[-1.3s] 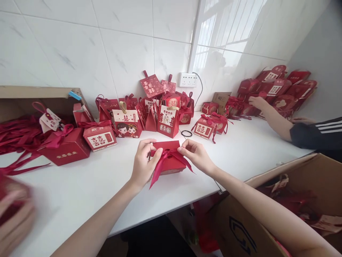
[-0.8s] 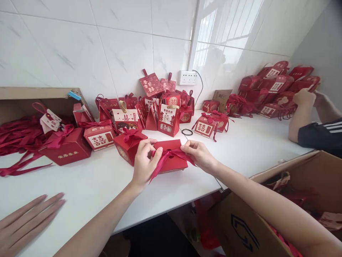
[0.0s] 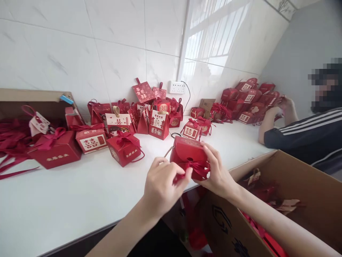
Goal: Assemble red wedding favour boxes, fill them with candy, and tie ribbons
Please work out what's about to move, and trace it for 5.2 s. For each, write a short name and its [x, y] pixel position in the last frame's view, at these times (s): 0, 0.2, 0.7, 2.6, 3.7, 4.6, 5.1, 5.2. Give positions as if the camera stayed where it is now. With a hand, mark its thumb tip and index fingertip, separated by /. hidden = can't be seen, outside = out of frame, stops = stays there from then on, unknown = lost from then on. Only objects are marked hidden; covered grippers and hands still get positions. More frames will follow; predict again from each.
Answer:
red favour box with ribbon bow and gold rope handle: [190, 158] [223, 165] [306, 191] hidden hidden hidden hidden hidden
left hand: [188, 168]/[183, 179] [208, 186]/[215, 182] [262, 233]/[263, 233] [265, 255]/[266, 238] unknown
right hand: [192, 172]/[204, 146] [221, 179]/[249, 151] [330, 196]/[298, 195] [241, 202]/[241, 194] [140, 136]/[133, 139] [133, 159]/[137, 136] [135, 158]/[140, 133] [135, 158]/[140, 132]

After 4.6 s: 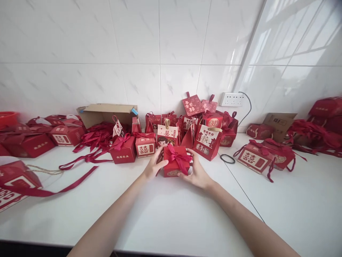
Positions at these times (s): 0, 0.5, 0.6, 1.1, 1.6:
left hand: [168, 161]/[168, 145] [173, 170]/[169, 144] [173, 169]/[169, 144] [175, 162]/[168, 146] [174, 162]/[168, 146]

